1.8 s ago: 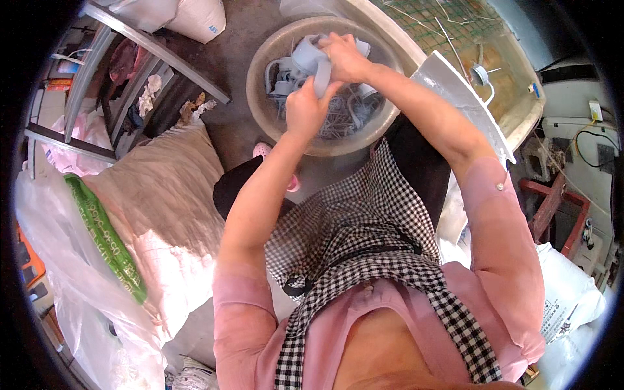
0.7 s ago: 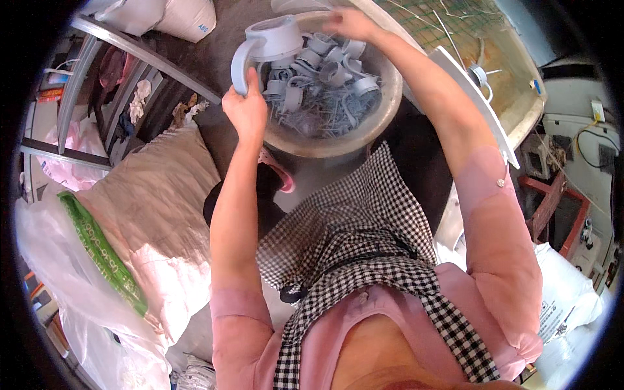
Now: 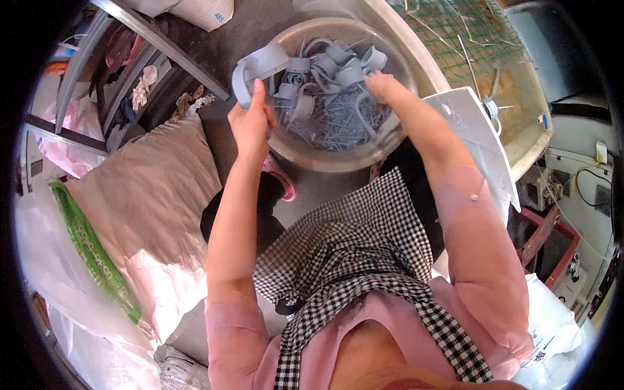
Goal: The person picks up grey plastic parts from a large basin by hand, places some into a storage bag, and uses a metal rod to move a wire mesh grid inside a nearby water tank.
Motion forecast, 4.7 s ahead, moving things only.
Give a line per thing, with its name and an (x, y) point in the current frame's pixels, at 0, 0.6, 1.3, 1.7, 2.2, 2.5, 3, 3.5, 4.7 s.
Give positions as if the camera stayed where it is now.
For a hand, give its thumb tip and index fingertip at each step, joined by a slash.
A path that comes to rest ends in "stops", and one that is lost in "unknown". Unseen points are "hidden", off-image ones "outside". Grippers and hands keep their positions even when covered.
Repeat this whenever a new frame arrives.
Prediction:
grey plastic ring part with handle: (257, 66) (273, 62) (275, 44) (315, 63) hidden hidden hidden hidden hidden
grey plastic ring part with handle: (372, 64) (330, 47) (330, 47) (355, 83) outside (563, 102) (504, 161) (513, 167) (513, 167)
grey plastic ring part with handle: (491, 110) (491, 110) (491, 110) (491, 110) (491, 110) (491, 110) (491, 110) (491, 110) (511, 135)
long metal rod: (475, 83) (475, 83) (475, 83) (475, 83) (475, 83) (475, 83) (475, 83) (525, 154) (562, 259)
left hand: (268, 78)/(274, 100) (295, 79)/(306, 92) (317, 89)/(306, 93) (342, 114)/(318, 109) (100, 216)/(89, 206) unknown
right hand: (385, 96)/(378, 83) (346, 72)/(349, 38) (353, 75)/(345, 28) (332, 72)/(324, 43) (508, 28)/(514, 10) (549, 109)/(552, 105) (504, 158)/(499, 167) (506, 196)/(509, 188) (537, 254)/(537, 251)

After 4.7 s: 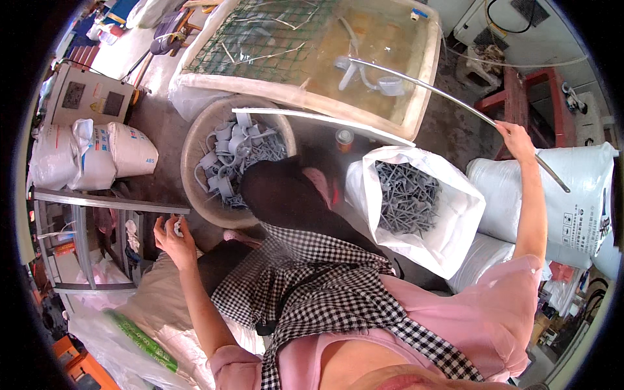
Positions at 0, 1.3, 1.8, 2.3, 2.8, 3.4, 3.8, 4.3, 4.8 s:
grey plastic ring part with handle: (389, 86) (389, 86) (378, 85) (347, 82) (332, 79) (316, 72) (310, 68) hidden hidden
long metal rod: (468, 105) (484, 119) (497, 159) (460, 119) (423, 113) (387, 86) (400, 86) (394, 94) (380, 84)
left hand: (182, 220)/(174, 217) (195, 212)/(189, 211) (196, 212)/(190, 211) (192, 219)/(187, 218) (197, 218)/(191, 217) (196, 219)/(190, 218) (203, 211)/(197, 211) (204, 219)/(199, 218) (199, 227)/(194, 226)
right hand: (498, 126)/(498, 123) (511, 126)/(511, 123) (520, 136)/(527, 147) (490, 116)/(499, 126) (454, 123)/(456, 123) (429, 106)/(431, 106) (462, 120)/(465, 129) (431, 109)/(436, 113) (432, 106)/(434, 106)

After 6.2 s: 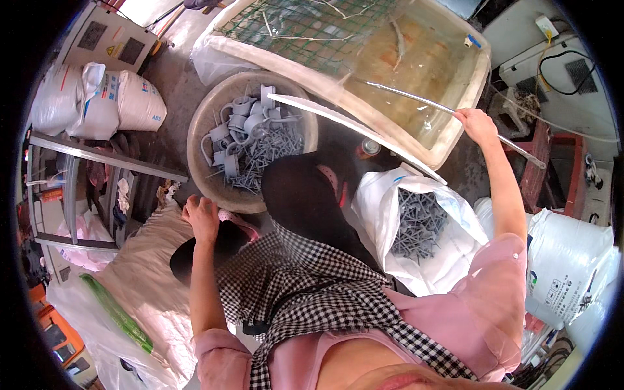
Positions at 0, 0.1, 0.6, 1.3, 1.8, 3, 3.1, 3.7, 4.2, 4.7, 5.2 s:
long metal rod: (458, 114) (452, 115) (405, 106) (414, 85) (408, 95) (389, 98) (386, 101) (390, 97) (388, 104) stops
right hand: (457, 115)/(460, 115) (448, 117)/(452, 118) (414, 110)/(415, 111) (401, 85)/(403, 83) (399, 93)/(400, 89) (387, 98)/(392, 102) (390, 101)/(394, 110) (389, 96)/(395, 105) (385, 102)/(391, 113) (391, 100)/(396, 116) (382, 94)/(388, 107)

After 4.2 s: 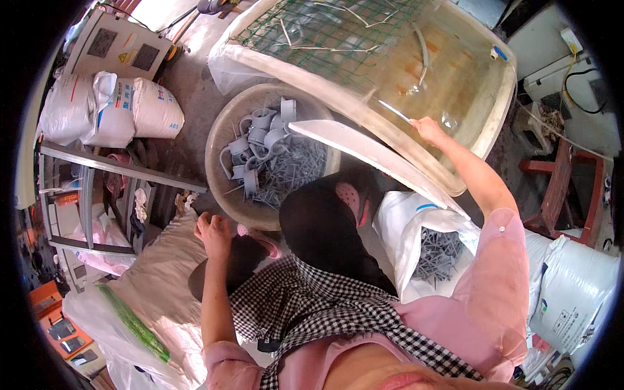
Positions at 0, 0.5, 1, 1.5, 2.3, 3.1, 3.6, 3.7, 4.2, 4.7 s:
long metal rod: (411, 122) (414, 122) (412, 122) (415, 115) (413, 115) (458, 129) (419, 105) (430, 111) (412, 114) (417, 114)
right hand: (409, 120)/(414, 131) (415, 118)/(420, 135) (406, 113)/(412, 128) (414, 112)/(424, 125) (419, 121)/(428, 127) (476, 147)/(482, 160) (428, 110)/(433, 118) (441, 118)/(446, 124) (421, 118)/(430, 129) (427, 120)/(435, 127)

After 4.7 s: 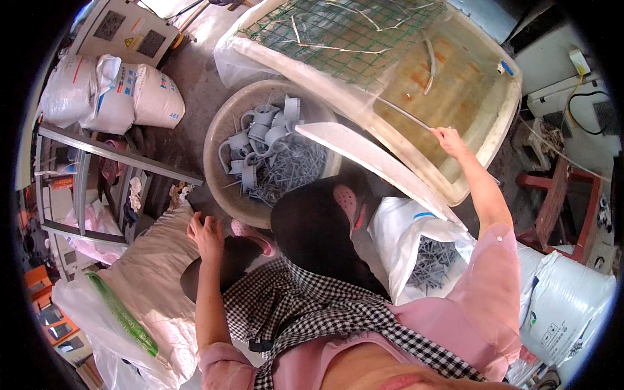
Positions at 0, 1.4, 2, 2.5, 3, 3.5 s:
long metal rod: (421, 123) (414, 124) (423, 128) (420, 129) (416, 127) (434, 126)
right hand: (431, 129)/(437, 137) (424, 131)/(430, 141) (433, 136)/(438, 144) (431, 137)/(434, 144) (425, 136)/(430, 148) (445, 141)/(448, 155)

